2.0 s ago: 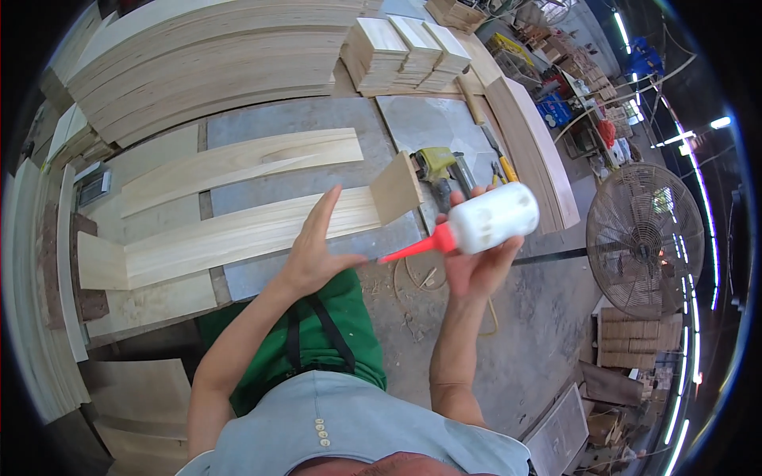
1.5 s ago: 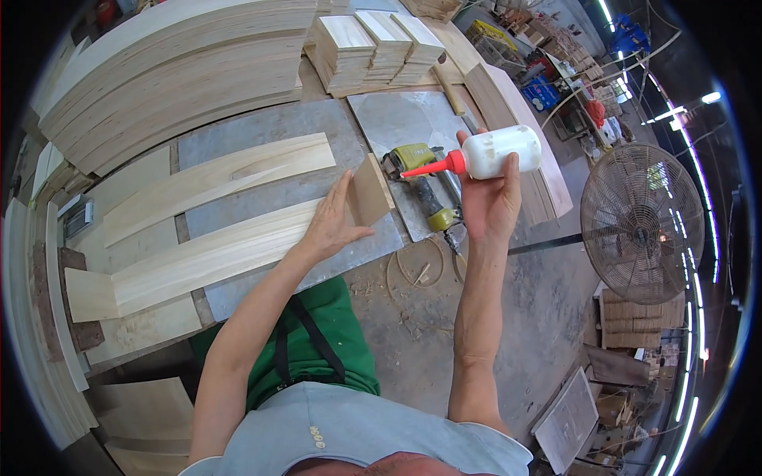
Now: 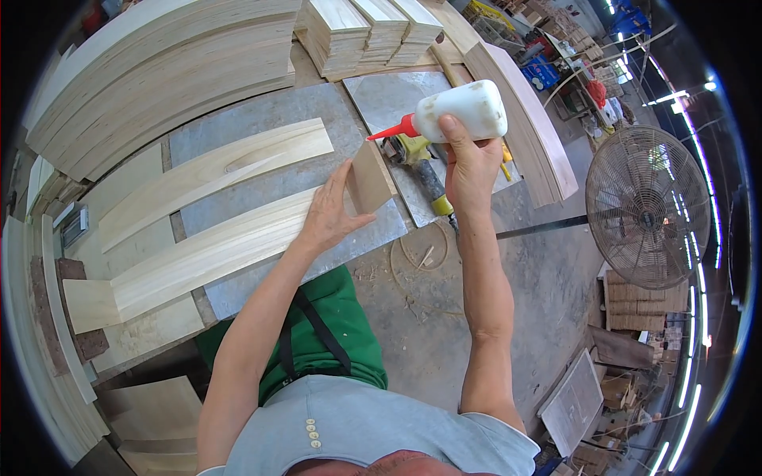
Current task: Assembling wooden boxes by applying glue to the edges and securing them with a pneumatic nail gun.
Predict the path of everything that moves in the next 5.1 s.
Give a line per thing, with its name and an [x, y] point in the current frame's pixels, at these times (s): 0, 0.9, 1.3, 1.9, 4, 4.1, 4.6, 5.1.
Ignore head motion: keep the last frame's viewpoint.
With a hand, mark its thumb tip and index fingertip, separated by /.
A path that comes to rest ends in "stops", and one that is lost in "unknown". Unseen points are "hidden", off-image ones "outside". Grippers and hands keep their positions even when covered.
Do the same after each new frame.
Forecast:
white glue bottle with red nozzle: [455, 114] [478, 141] [511, 154] [79, 210] [335, 39] [417, 59] [370, 122] [376, 103]
U-shaped wooden box frame: [219, 249] [219, 249] [219, 249] [219, 249] [235, 243] [238, 242] [234, 243] [224, 247]
left hand: [371, 220]/[348, 159] [370, 220]/[349, 159] [371, 219]/[343, 161] [119, 311]/[94, 321] [121, 303]/[126, 302] [116, 306]/[118, 302] [114, 307]/[116, 306] [114, 310]/[114, 309]
right hand: [447, 117]/[462, 101] [470, 147]/[479, 127] [517, 161]/[509, 141] [73, 235]/[78, 190] [314, 30]/[310, 25] [389, 61]/[410, 41] [380, 128]/[375, 120] [411, 169]/[404, 155]

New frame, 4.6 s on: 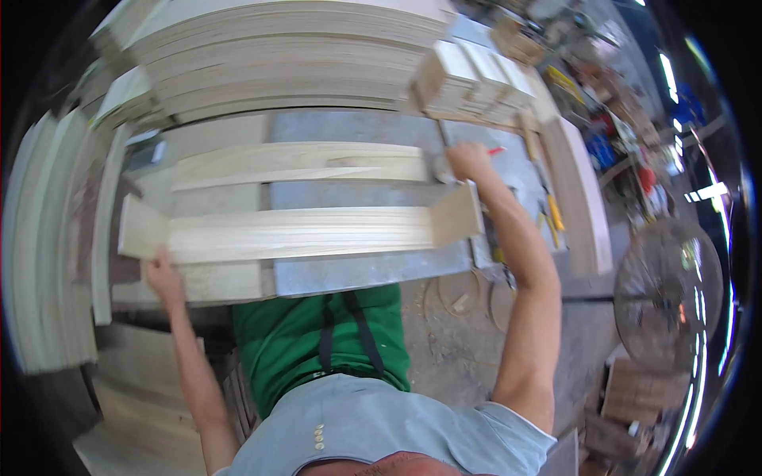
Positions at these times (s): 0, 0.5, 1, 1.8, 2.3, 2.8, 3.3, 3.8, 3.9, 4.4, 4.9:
white glue bottle with red nozzle: [455, 164] [466, 150] stops
U-shaped wooden box frame: [304, 232] [294, 233] [307, 231] [262, 219] [265, 221] [260, 218] [250, 219] [249, 223] [250, 222] [273, 225] [273, 225]
left hand: [160, 245]/[161, 246] [162, 249]/[160, 247] [165, 257]/[159, 256] [165, 265]/[138, 256] [172, 266]/[148, 254] [178, 265]/[163, 252] [188, 263]/[171, 249] [186, 264]/[171, 250] [185, 264]/[169, 250] [185, 261]/[175, 247] [301, 191]/[306, 151]
right hand: [463, 172]/[460, 164] [486, 216]/[482, 201] [438, 239]/[439, 238] [407, 214]/[409, 210] [402, 215]/[406, 208] [404, 217]/[406, 212] [418, 214]/[421, 212] [413, 216]/[417, 214] [412, 217]/[416, 215] [404, 234]/[410, 219] [440, 251]/[441, 239]

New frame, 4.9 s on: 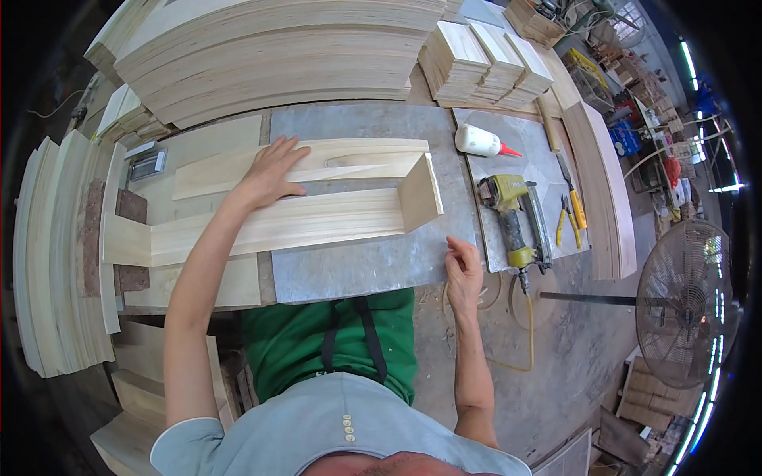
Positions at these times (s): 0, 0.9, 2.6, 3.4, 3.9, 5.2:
long wooden plank: [310, 161] [306, 112] [225, 181] [261, 190] [275, 187] [285, 186]
left hand: [302, 192]/[305, 150] [276, 95]/[279, 89] unknown
right hand: [450, 254]/[451, 241] [519, 193]/[513, 178] [323, 202]/[279, 149] [307, 218]/[272, 168] [297, 214]/[278, 170] [413, 213]/[429, 185]

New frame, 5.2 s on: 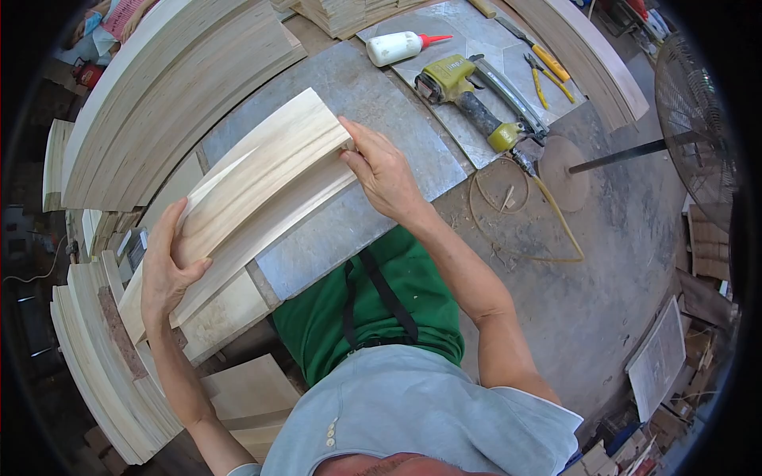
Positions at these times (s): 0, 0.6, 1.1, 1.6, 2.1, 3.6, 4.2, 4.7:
long wooden plank: [229, 200] [212, 203] [228, 199] [216, 205] [213, 211] [207, 209] [256, 167] [237, 185]
green pneumatic nail gun: [476, 99] [476, 99] [476, 99] [473, 92] [491, 76] [450, 60] [410, 55] [376, 27]
left hand: [213, 266]/[183, 202] [332, 172]/[337, 113] [338, 156]/[339, 127] [337, 149]/[341, 125] [341, 146]/[349, 125] [339, 147]/[335, 85] [301, 110]/[302, 93] [305, 114]/[299, 108]
right hand: [344, 155]/[342, 119] [344, 155]/[343, 122] [341, 155]/[340, 127] [458, 111]/[473, 83] [483, 91]/[494, 93] [439, 75]/[462, 83] [448, 74]/[456, 67] [417, 35]/[435, 47]

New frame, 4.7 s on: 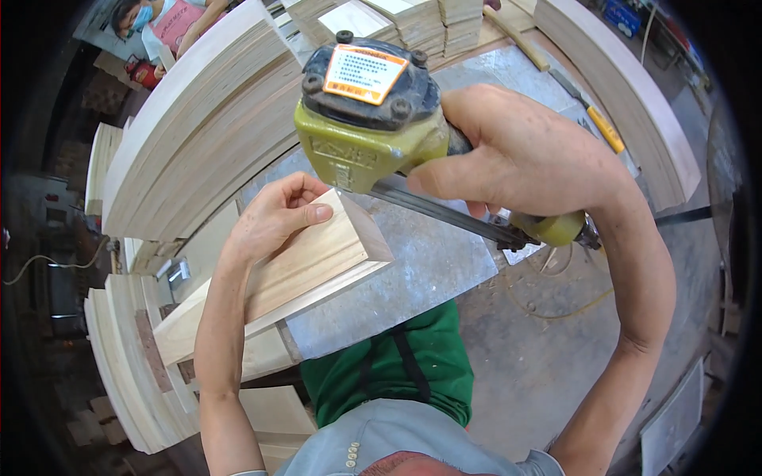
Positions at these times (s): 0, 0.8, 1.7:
green pneumatic nail gun: [399, 137] [300, 143] [330, 162]
right hand: [439, 172]/[465, 170] [347, 153]/[373, 140] [369, 186]/[390, 152]

